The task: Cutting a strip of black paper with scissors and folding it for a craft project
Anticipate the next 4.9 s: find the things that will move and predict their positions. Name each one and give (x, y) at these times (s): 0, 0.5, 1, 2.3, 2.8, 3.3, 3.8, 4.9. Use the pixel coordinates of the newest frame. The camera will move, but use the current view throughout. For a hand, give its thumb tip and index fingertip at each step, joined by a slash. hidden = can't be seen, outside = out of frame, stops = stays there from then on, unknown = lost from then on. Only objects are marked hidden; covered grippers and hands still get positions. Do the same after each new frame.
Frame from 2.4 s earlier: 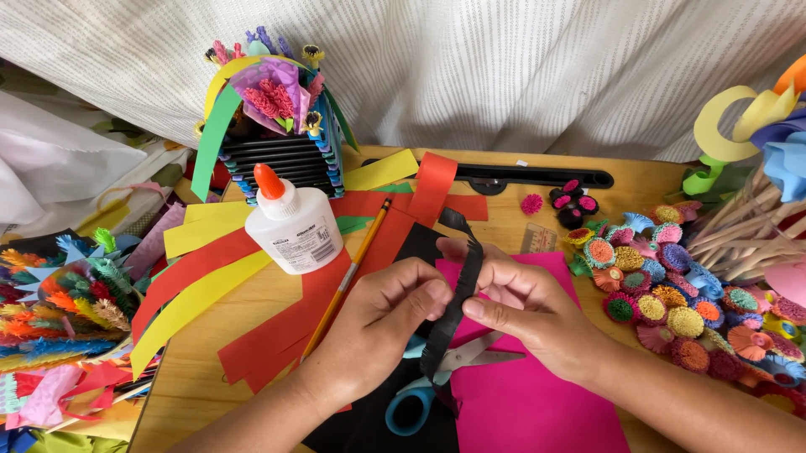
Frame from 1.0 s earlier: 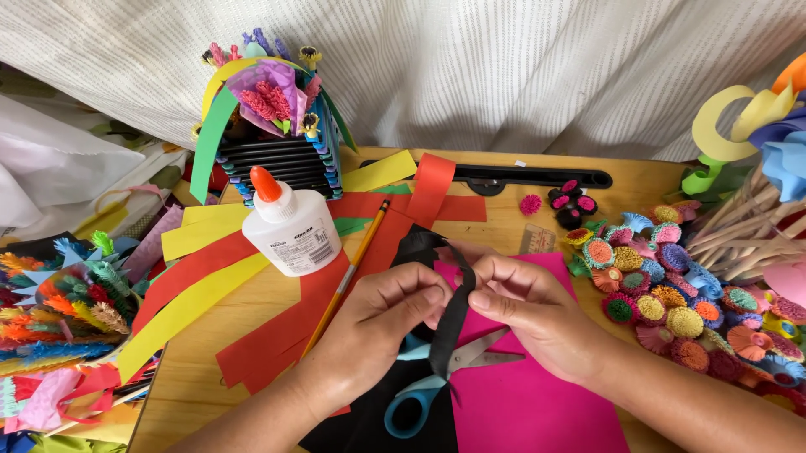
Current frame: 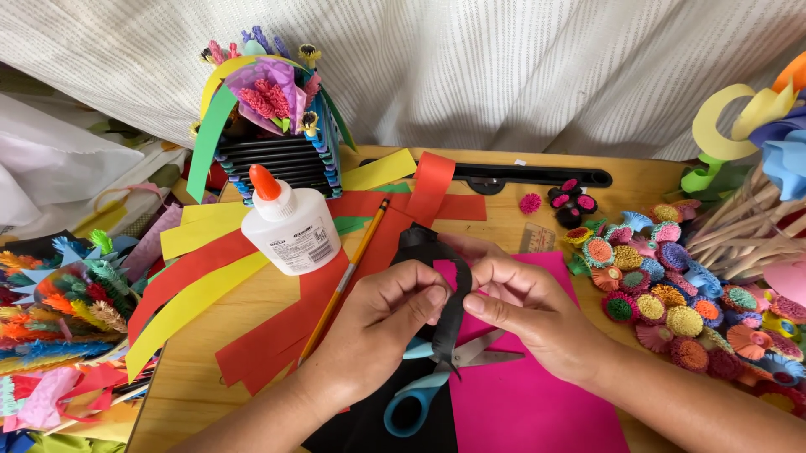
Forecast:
black paper strip: (462, 272) (464, 269) (459, 268) (458, 264) (458, 261) (458, 260) stops
left hand: (443, 289)/(445, 311) (459, 314)/(451, 314) (454, 306)/(446, 316) (451, 308)/(448, 316) (451, 305)/(450, 309) (458, 314)/(453, 320) (457, 309)/(451, 316) (455, 305)/(445, 322)

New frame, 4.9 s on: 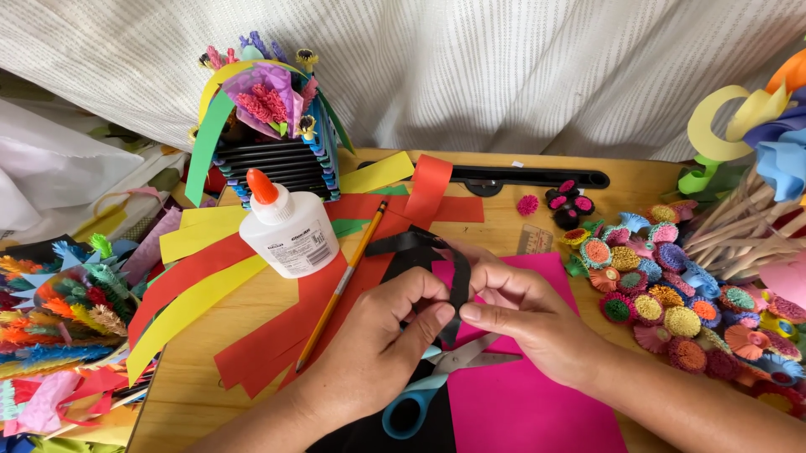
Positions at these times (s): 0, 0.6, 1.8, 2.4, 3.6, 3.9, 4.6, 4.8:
black paper strip: (457, 257) (465, 255) (455, 252) (457, 249) (460, 242) (459, 242) (461, 239) (466, 239)
left hand: (452, 307)/(442, 324) (445, 319)/(456, 316) (443, 307)/(447, 316) (457, 316)/(449, 323) (456, 313)/(460, 308) (450, 316)/(462, 304) (450, 308)/(447, 314) (449, 306)/(450, 317)
right hand: (463, 312)/(467, 314) (467, 297)/(472, 303) (465, 312)/(452, 310) (467, 305)/(463, 306) (467, 302)/(445, 291) (466, 302)/(448, 299) (461, 312)/(444, 299) (465, 307)/(437, 269)

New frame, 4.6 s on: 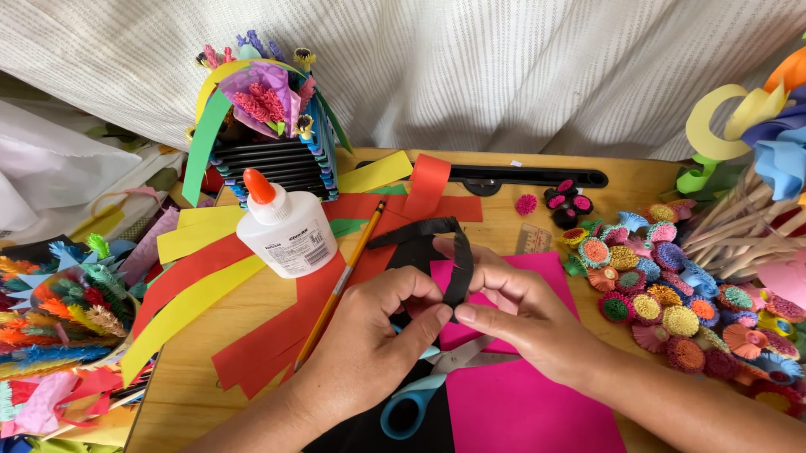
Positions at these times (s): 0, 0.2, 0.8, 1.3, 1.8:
black paper strip: (460, 239) (464, 239) (462, 239) (461, 219) (464, 219)
left hand: (448, 309)/(445, 315) (448, 307)/(448, 318) (453, 312)/(454, 313) (435, 307)/(439, 297) (409, 266)/(409, 259)
right hand: (459, 312)/(443, 299) (463, 307)/(436, 270) (462, 306)/(433, 255) (474, 290)/(454, 264) (486, 263)/(482, 255)

